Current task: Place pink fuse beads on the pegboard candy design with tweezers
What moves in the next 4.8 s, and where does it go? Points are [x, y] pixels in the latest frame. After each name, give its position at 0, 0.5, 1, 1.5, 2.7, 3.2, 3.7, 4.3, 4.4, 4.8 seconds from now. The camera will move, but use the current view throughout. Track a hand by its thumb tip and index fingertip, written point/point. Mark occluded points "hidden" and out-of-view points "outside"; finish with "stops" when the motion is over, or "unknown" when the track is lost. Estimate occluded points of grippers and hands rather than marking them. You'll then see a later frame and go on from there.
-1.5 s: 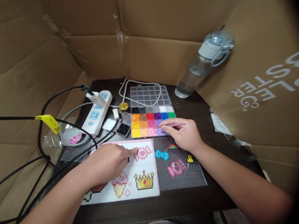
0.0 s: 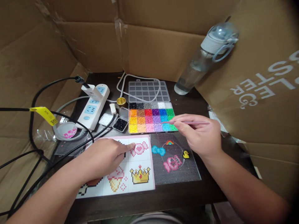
pink tweezers: [187, 123] [216, 172] [203, 171] [203, 170] [203, 170] [203, 171] [203, 172] [204, 173] [204, 171] [222, 133]
right hand: [174, 121]/[173, 124] [202, 163]/[201, 169] [193, 167]/[191, 172] [192, 167]/[190, 171] [191, 166]/[189, 171] [192, 167]/[189, 172] [191, 167]/[189, 172] [192, 168]/[191, 172] [193, 167]/[192, 171] [206, 131]/[208, 130]

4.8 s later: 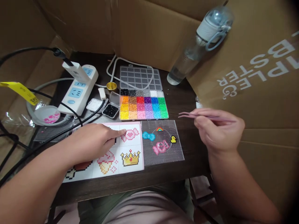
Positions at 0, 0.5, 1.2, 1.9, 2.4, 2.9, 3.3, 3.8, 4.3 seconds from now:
pink tweezers: [206, 117] [165, 105] [160, 110] [161, 110] [185, 111] [186, 147] [183, 146] [182, 146] [196, 136]
right hand: [193, 116]/[195, 115] [155, 107]/[154, 106] [151, 112]/[150, 113] [151, 112]/[150, 113] [172, 112]/[173, 114] [176, 145]/[174, 149] [173, 144]/[171, 148] [171, 145]/[170, 148] [192, 136]/[192, 135]

